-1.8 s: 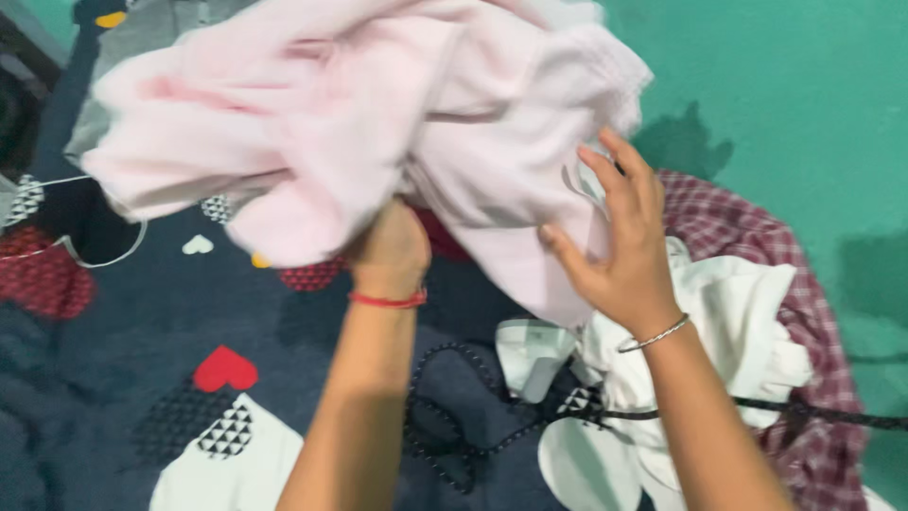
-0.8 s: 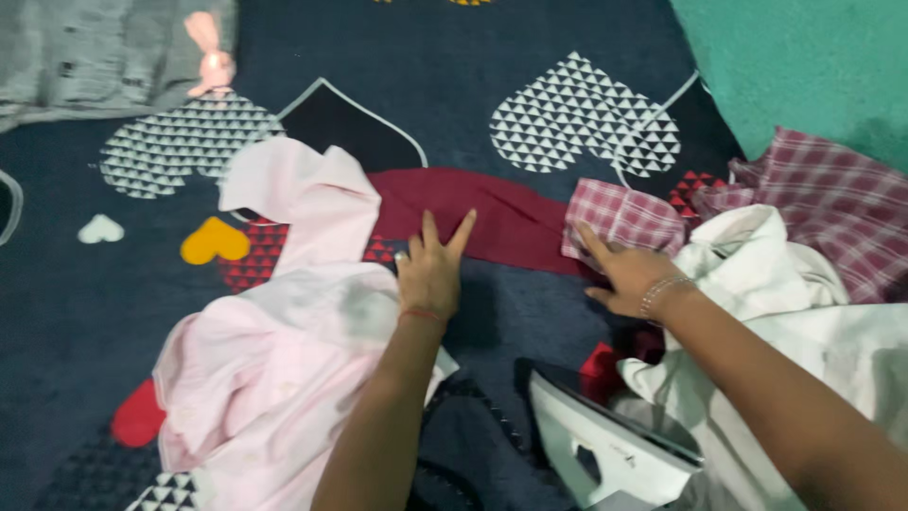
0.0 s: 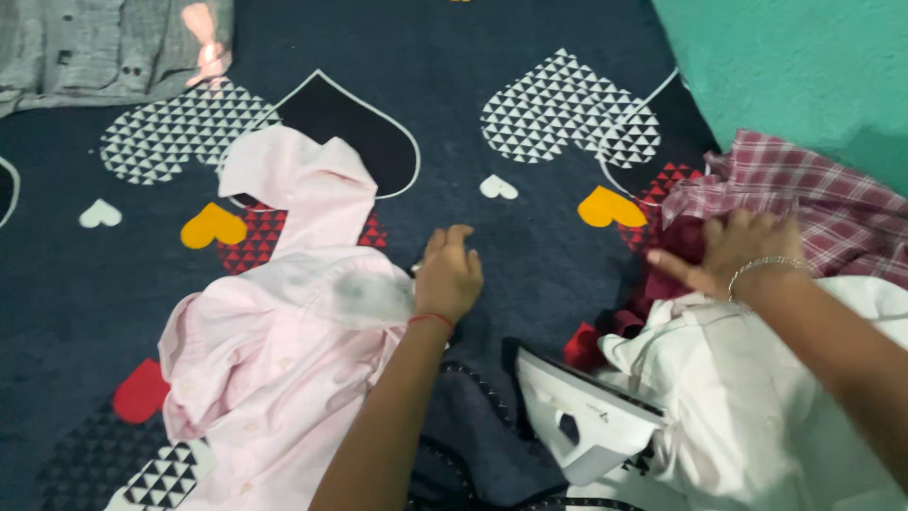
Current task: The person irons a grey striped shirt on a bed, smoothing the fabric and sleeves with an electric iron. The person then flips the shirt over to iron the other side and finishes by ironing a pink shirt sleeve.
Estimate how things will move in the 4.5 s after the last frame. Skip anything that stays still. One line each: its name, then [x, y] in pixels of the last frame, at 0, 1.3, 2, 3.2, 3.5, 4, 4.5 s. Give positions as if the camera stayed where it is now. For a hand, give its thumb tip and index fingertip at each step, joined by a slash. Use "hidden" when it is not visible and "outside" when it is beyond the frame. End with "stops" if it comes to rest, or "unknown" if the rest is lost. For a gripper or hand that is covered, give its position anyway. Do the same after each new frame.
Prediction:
pink shirt: [291, 348] [265, 355] [248, 357] outside hidden hidden hidden
maroon garment: [670, 263] [525, 205] stops
maroon plaid shirt: [809, 199] hidden hidden [719, 180] stops
left hand: [474, 253]/[468, 229] [277, 430]/[238, 388] [77, 377]/[88, 361] outside outside unknown
right hand: [662, 259]/[708, 233] [322, 390]/[360, 350] [320, 387]/[347, 353] [311, 283]/[307, 258] [19, 278]/outside unknown

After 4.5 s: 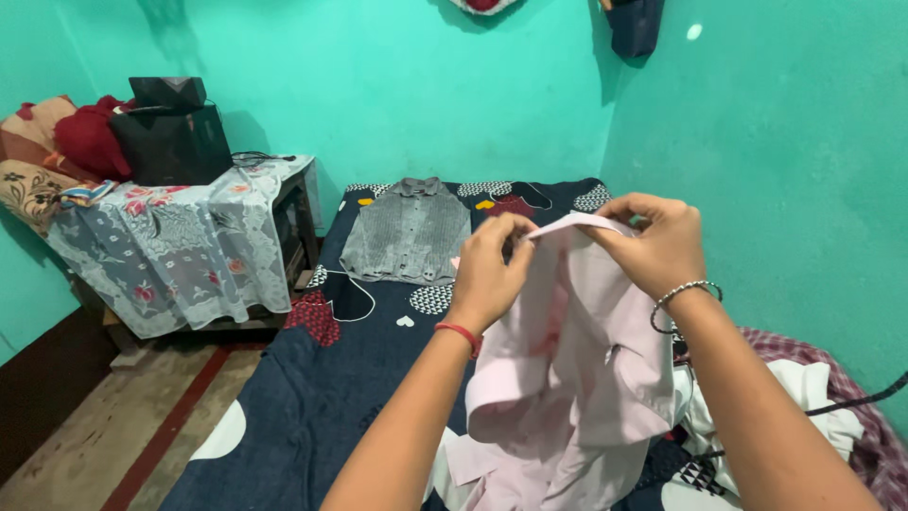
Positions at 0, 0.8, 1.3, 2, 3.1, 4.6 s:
pink shirt: [567, 355] [469, 343] [495, 365] [387, 293] [403, 404] [471, 401]
left hand: [531, 240]/[529, 226] [396, 259]/[386, 251] [406, 287]/[426, 290] [358, 356]/[364, 319] outside/[410, 488] [669, 413]/[646, 382]
right hand: [585, 222]/[599, 217] [689, 271]/[690, 263] [609, 328]/[601, 322] [597, 322]/[593, 314] [651, 485]/[643, 448] [641, 496]/[653, 460]

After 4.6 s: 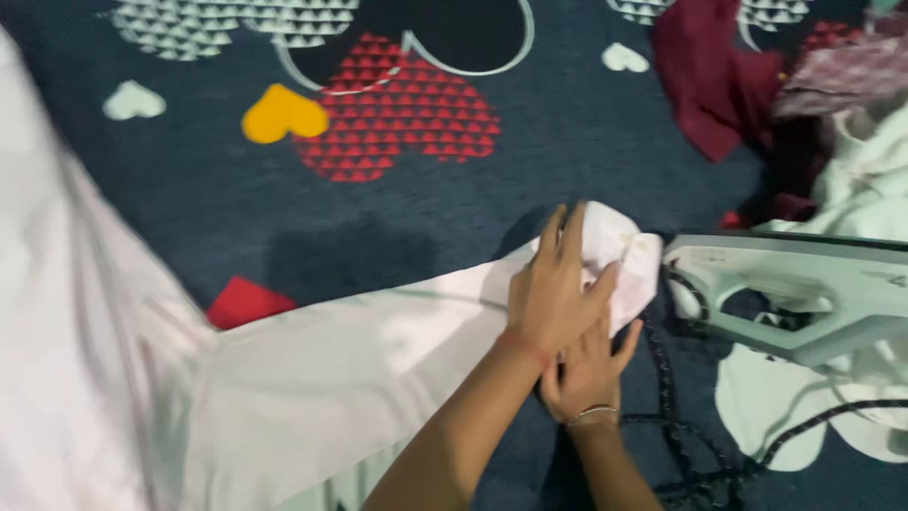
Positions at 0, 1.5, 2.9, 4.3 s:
pink shirt: [184, 369] [221, 418] [154, 351] [154, 351]
electric iron: [794, 291] [744, 295] [615, 345] [429, 356]
left hand: [615, 267]/[581, 202] [592, 278]/[593, 262] [400, 371]/[362, 328] [373, 368]/[344, 328]
right hand: [542, 356]/[564, 304] [663, 347]/[677, 335] [619, 363]/[643, 362] [455, 345]/[477, 351]

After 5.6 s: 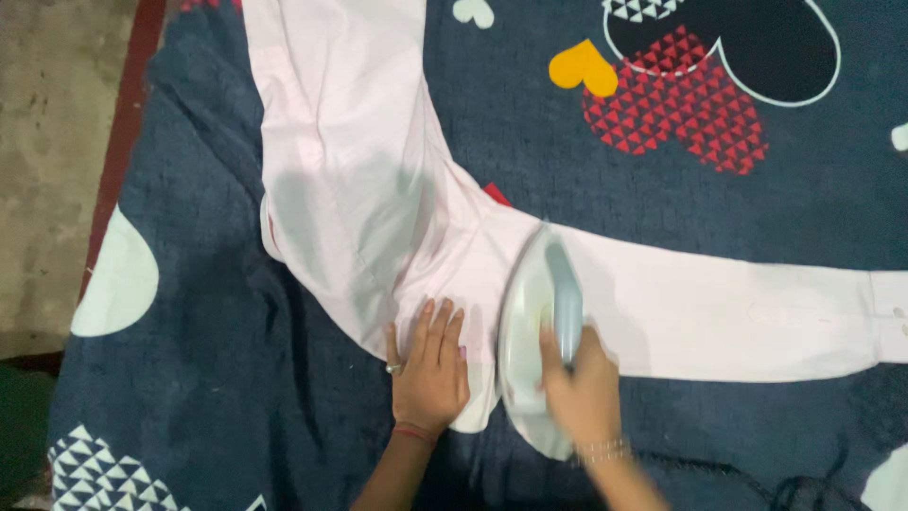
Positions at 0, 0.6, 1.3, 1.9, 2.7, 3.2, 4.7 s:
pink shirt: [418, 227] [418, 225] [425, 215] [395, 210] stops
electric iron: [543, 338] [482, 361] [466, 322] [631, 263] [758, 283] [880, 307] outside
left hand: [459, 355]/[453, 317] [369, 330]/[366, 331] [383, 338]/[343, 315] [509, 320]/[496, 272] [523, 318]/[512, 273] [542, 331]/[536, 283] [637, 392]/[612, 341]
right hand: [542, 331]/[558, 346] [473, 377]/[497, 383] [462, 337]/[492, 338] [640, 255]/[666, 259] [777, 274]/[806, 264] [900, 304]/outside outside

